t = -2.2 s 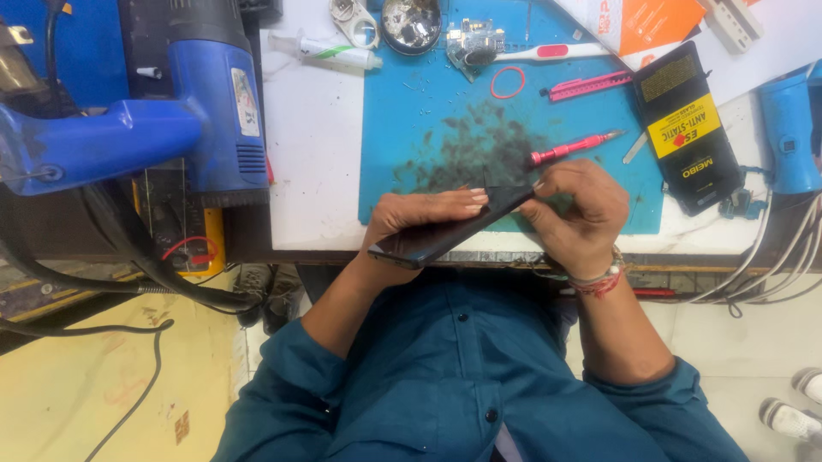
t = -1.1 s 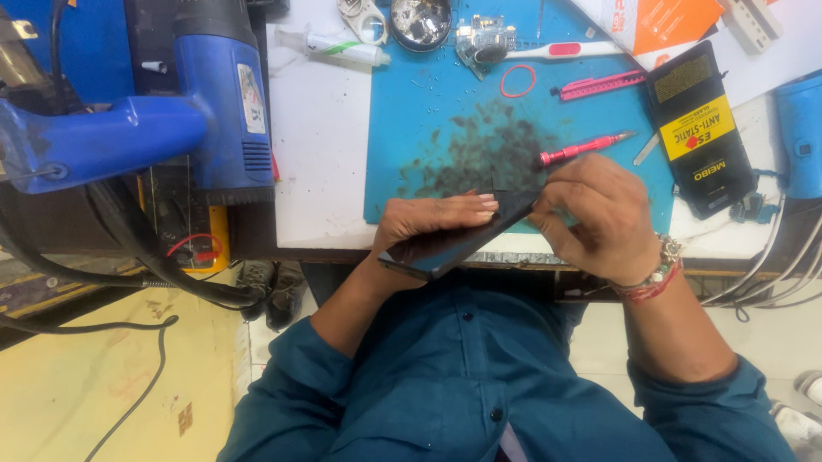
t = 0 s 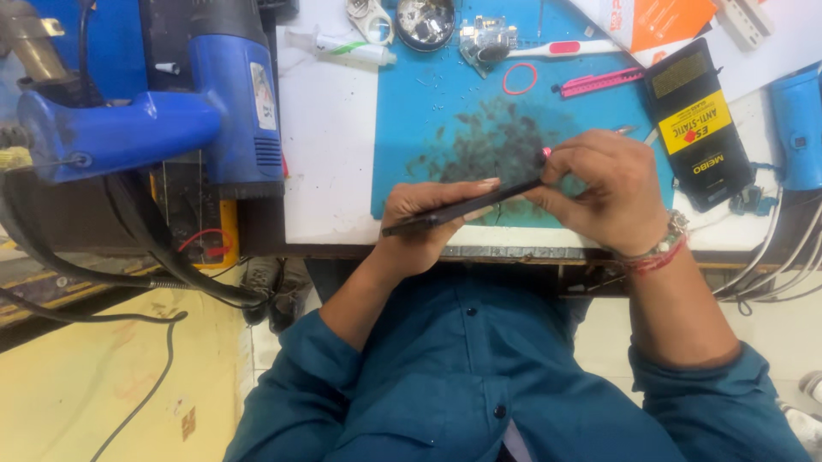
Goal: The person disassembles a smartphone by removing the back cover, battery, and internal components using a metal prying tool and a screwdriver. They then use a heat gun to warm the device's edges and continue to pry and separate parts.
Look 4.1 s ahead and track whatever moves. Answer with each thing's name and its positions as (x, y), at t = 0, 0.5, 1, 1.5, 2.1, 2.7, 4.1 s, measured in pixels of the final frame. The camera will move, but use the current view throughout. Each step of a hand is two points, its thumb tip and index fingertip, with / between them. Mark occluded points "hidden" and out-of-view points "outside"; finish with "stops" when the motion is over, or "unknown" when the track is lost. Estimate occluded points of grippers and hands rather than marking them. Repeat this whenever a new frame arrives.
smartphone with orange and silver battery: (465, 207) (457, 161) (452, 133) (448, 117) (462, 106) (466, 154) (442, 139)
black plastic phone frame: (465, 208) (457, 161) (452, 133) (448, 117) (462, 106) (466, 154) (442, 139)
left hand: (479, 211)/(489, 186) (462, 171)/(464, 146) (454, 141)/(442, 104) (448, 120)/(439, 88) (467, 122)/(451, 101) (467, 139)/(469, 117) (435, 127)/(437, 114)
right hand: (528, 193)/(552, 173) (519, 157)/(548, 148) (519, 141)/(543, 135) (502, 144)/(522, 145) (517, 116)/(527, 119) (493, 135)/(511, 126) (493, 202)/(517, 198)

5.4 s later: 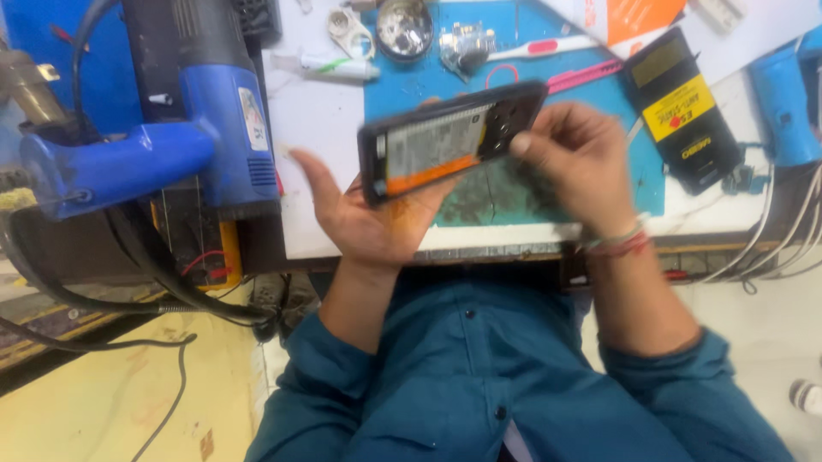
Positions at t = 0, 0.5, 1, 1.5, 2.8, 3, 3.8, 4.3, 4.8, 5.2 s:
smartphone with orange and silver battery: (451, 141) (454, 191) (442, 173) (462, 191) (442, 190) (447, 194) (447, 195) (448, 192) (450, 190) (447, 185)
black plastic phone frame: (451, 141) (463, 191) (445, 170) (466, 187) (442, 177) stops
metal tweezers: (635, 130) (635, 130) (635, 130) (635, 130) (635, 130) (638, 126) (647, 119) (715, 168) (638, 203) (556, 202)
black and yellow screen protector pack: (679, 110) (679, 110) (679, 110) (679, 110) (679, 110) (679, 110) (713, 99) (710, 93) stops
left hand: (296, 155)/(414, 107) (442, 152)/(433, 93) (468, 188)/(393, 118) (500, 225)/(427, 132) (415, 177)/(370, 138) (406, 181)/(374, 149) (403, 177)/(376, 147) (403, 181)/(375, 149) stops
right hand: (518, 142)/(530, 138) (495, 176)/(504, 149) (486, 207)/(494, 175) (497, 221)/(521, 167) (559, 153)/(559, 138) (621, 158)/(624, 151) (649, 166)/(656, 155) (714, 167)/(717, 169) (603, 193)/(616, 183) (526, 198)/(532, 189)

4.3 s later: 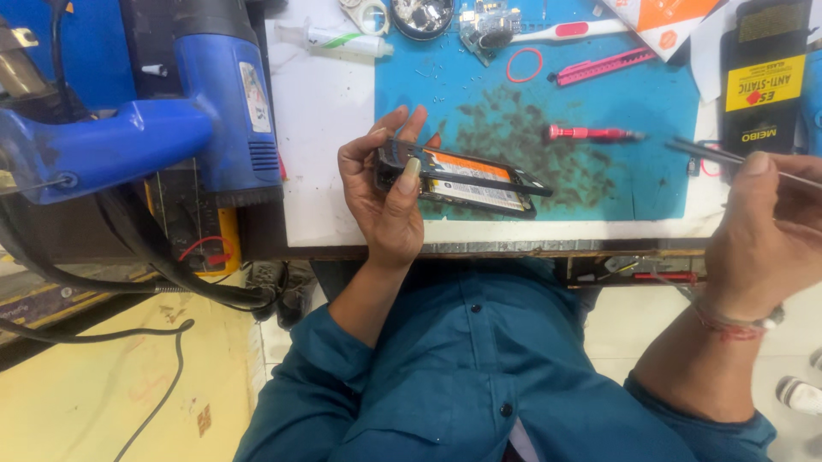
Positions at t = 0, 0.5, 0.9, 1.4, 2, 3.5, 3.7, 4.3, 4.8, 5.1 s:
metal tweezers: (751, 166) (672, 205) (580, 200) (566, 219) (507, 213) (502, 216) stops
right hand: (752, 164)/(753, 167) (631, 192)/(646, 181) (546, 195)/(553, 185) (522, 199)/(538, 167) (467, 200)/(494, 178) (461, 203)/(490, 193) (459, 205)/(489, 193) (458, 208)/(481, 201) (465, 202)/(484, 202) (465, 202)/(486, 200)

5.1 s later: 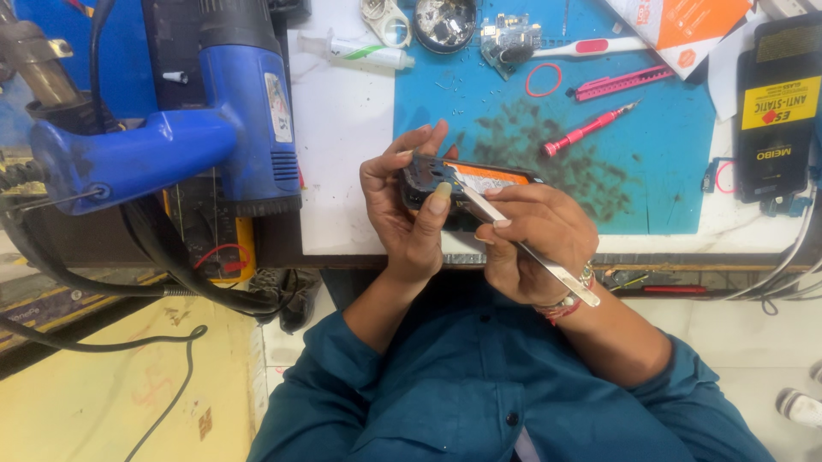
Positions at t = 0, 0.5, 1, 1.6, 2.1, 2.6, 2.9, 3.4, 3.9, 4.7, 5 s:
smartphone with orange and silver battery: (475, 189) (475, 189) (476, 190) (476, 189) (477, 189) (477, 188) (479, 190) (481, 192) (477, 196) (455, 176) (453, 174)
black plastic phone frame: (475, 182) (475, 183) (476, 183) (476, 183) (477, 182) (477, 182) (479, 183) (484, 182) (477, 189) (459, 166) (458, 163)
metal tweezers: (524, 240) (523, 240) (525, 242) (524, 244) (519, 245) (517, 248) (526, 246) (640, 97) (605, 46) stops
left hand: (442, 192)/(409, 156) (440, 193)/(408, 155) (442, 191)/(409, 156) (444, 194)/(409, 158) (444, 193)/(409, 157) (443, 194)/(408, 156) (443, 193)/(408, 155) (437, 182)/(405, 148) (486, 226)/(436, 151) (398, 177)/(397, 93) (396, 171)/(403, 97)
right hand: (482, 218)/(504, 218) (480, 220)/(500, 220) (481, 224)/(501, 223) (477, 221)/(502, 220) (484, 223)/(495, 223) (483, 223)/(496, 226) (490, 221)/(510, 223) (621, 131)/(635, 141) (505, 220)/(501, 192) (466, 235)/(485, 150) (467, 231)/(486, 150)

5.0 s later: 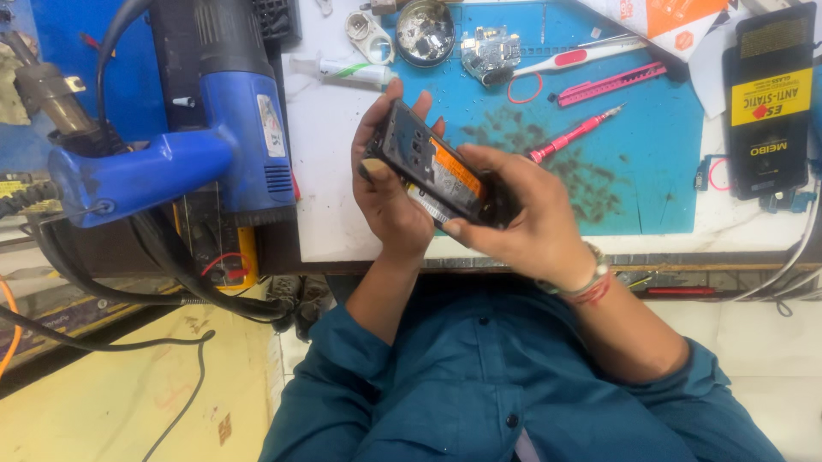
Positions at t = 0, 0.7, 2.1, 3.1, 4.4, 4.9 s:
smartphone with orange and silver battery: (434, 173) (445, 171) (482, 227) (479, 216) (455, 208) (451, 211)
black plastic phone frame: (438, 163) (447, 167) (484, 228) (488, 209) (507, 131) (455, 93)
left hand: (375, 172)/(385, 104) (373, 168)/(409, 113) (419, 179)/(477, 159) (431, 162)/(453, 149) (375, 168)/(425, 142) (367, 179)/(423, 143)
right hand: (452, 228)/(466, 149) (453, 227)/(473, 147) (513, 212)/(524, 195) (497, 211)/(507, 157) (515, 140)/(484, 109) (476, 78)/(447, 81)

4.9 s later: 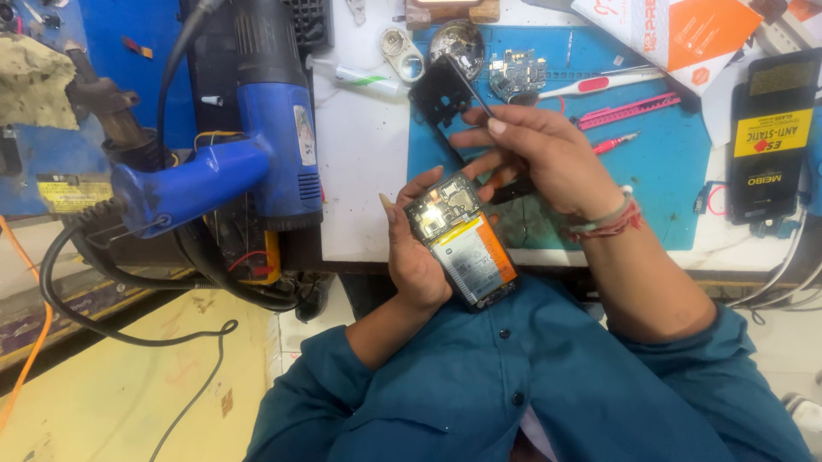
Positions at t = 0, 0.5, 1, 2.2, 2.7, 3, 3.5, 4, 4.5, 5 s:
smartphone with orange and silver battery: (462, 243) (488, 240) (504, 242) (468, 202) (468, 206) (465, 206) (463, 208) (437, 214) (538, 189) (528, 215)
black plastic phone frame: (473, 128) (469, 123) (469, 123) (469, 123) (469, 123) (469, 123) (469, 123) (424, 105) (431, 106) (431, 106)
left hand: (385, 208)/(439, 173) (419, 218)/(489, 168) (450, 226)/(507, 194) (388, 209)/(461, 154) (395, 225)/(458, 151) (389, 218)/(456, 151) (378, 196)/(457, 149) (341, 212)/(425, 151) (362, 217)/(500, 187) (484, 182)/(539, 172)
right hand: (495, 120)/(466, 116) (516, 211)/(519, 198) (527, 231)/(534, 221) (532, 260)/(528, 245) (522, 266)/(511, 244) (542, 246)/(521, 248) (527, 226)/(529, 212) (498, 176)/(498, 155) (619, 166)/(610, 143) (538, 203)/(553, 183)

